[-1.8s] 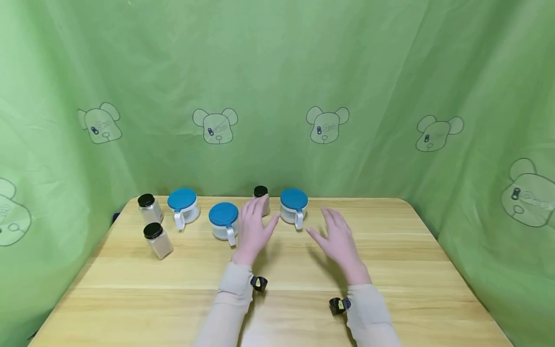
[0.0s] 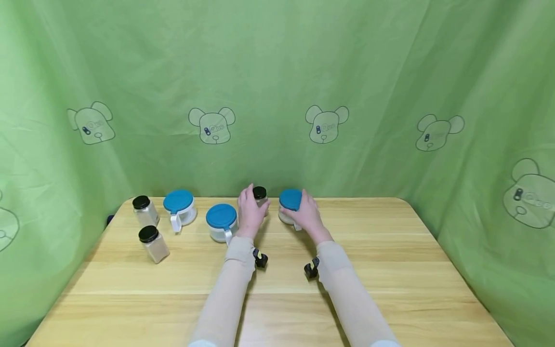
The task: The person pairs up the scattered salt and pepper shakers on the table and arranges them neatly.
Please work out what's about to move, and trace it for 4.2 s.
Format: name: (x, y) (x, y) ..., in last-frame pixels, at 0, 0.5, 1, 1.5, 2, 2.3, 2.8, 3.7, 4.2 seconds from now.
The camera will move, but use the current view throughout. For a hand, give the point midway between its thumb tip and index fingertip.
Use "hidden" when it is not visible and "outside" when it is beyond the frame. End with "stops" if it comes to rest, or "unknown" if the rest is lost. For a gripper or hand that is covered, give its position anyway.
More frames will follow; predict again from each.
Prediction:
glass shaker with black lid: (260, 200) (259, 199) (260, 200) (263, 200) (266, 202) (267, 202) (272, 206) (282, 209) (289, 211)
white seasoning pot with blue lid: (290, 206) (291, 206) (292, 206) (292, 206) (297, 207) (301, 208) (308, 210) (321, 217) (329, 220)
left hand: (274, 191) (274, 196) (275, 196) (278, 197) (282, 198) (283, 198) (288, 201) (299, 204) (305, 207)
right hand: (307, 198) (306, 199) (306, 200) (307, 200) (311, 202) (315, 202) (323, 204) (335, 211) (343, 213)

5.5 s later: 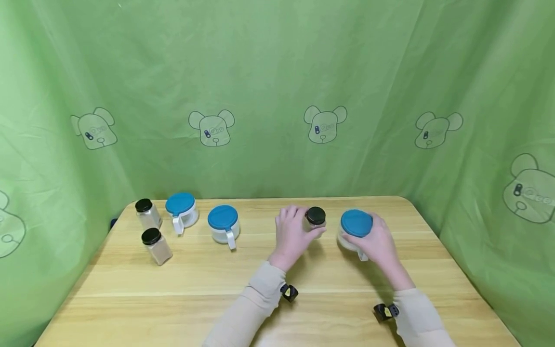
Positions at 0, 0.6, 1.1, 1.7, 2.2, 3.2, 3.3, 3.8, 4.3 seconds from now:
glass shaker with black lid: (315, 223) (326, 230) (337, 235) (347, 238) (357, 240) (366, 243) (366, 243) (368, 243) (372, 244)
white seasoning pot with blue lid: (355, 229) (367, 235) (375, 237) (386, 240) (396, 241) (402, 245) stops
left hand: (331, 218) (343, 226) (353, 231) (363, 234) (372, 236) (382, 239) (383, 239) (385, 239) (389, 241)
right hand: (369, 222) (381, 227) (388, 229) (399, 233) (408, 235) (414, 237) (415, 238) stops

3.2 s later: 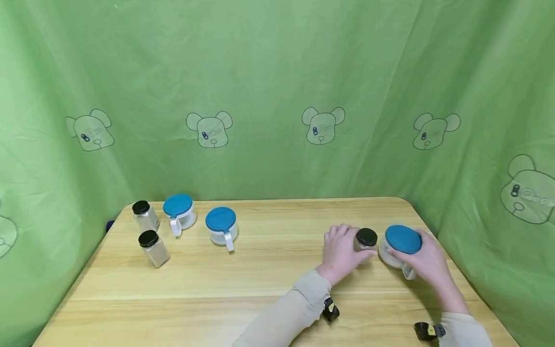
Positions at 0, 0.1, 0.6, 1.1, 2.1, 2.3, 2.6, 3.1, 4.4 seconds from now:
glass shaker with black lid: (364, 244) (365, 244) (367, 244) (371, 245) (376, 248) stops
left hand: (380, 240) (381, 240) (384, 241) (387, 242) (390, 244) (389, 242) (386, 243) (381, 246) (332, 269)
right hand: (412, 238) (413, 238) (414, 241) (415, 241) (418, 241) (418, 241) (420, 239) (422, 239) (405, 229)

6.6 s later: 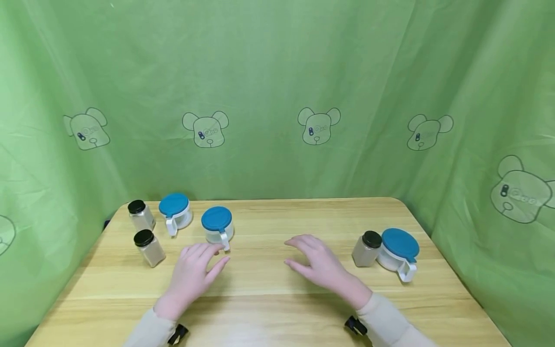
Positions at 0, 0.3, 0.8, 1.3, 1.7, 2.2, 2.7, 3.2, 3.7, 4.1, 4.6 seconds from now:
left hand: (241, 252) (226, 248) (204, 235) (186, 229) (175, 227) (166, 228) (164, 232) (166, 234) stops
right hand: (299, 250) (289, 250) (270, 245) (252, 236) (241, 228) (235, 223) (233, 216) stops

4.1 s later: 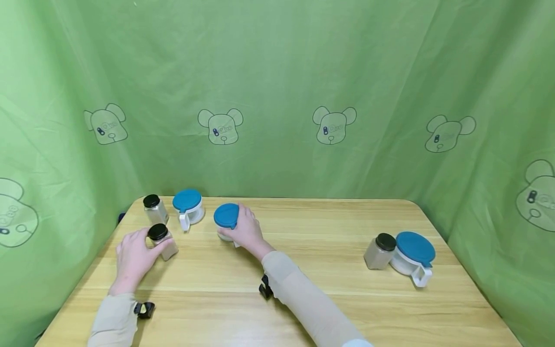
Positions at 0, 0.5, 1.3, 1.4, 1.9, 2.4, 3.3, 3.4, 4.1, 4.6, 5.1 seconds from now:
glass shaker with black lid: (162, 241) (162, 242) (165, 243) (165, 243) (168, 244) (176, 243) (196, 240) (197, 239) (209, 233) (221, 231) (233, 228)
white seasoning pot with blue lid: (227, 222) (228, 222) (230, 222) (230, 222) (234, 223) (240, 224) (252, 225) (254, 225) (264, 224) (272, 225) (280, 226)
left hand: (179, 233) (178, 233) (180, 234) (181, 234) (185, 233) (194, 234) (214, 231) (215, 230) (227, 223) (239, 221) (251, 219)
right hand: (244, 214) (244, 214) (246, 214) (247, 215) (250, 215) (255, 216) (267, 217) (269, 217) (279, 217) (286, 217) (295, 219)

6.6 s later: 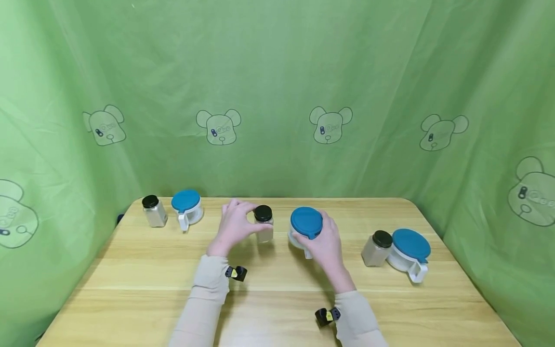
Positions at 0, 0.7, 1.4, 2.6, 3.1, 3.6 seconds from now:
glass shaker with black lid: (264, 224) (278, 226) (287, 229) (295, 238) (297, 240) (299, 241)
white seasoning pot with blue lid: (305, 228) (318, 231) (323, 237) (325, 244) stops
left hand: (280, 217) (294, 219) (304, 223) (311, 230) (313, 233) (316, 235)

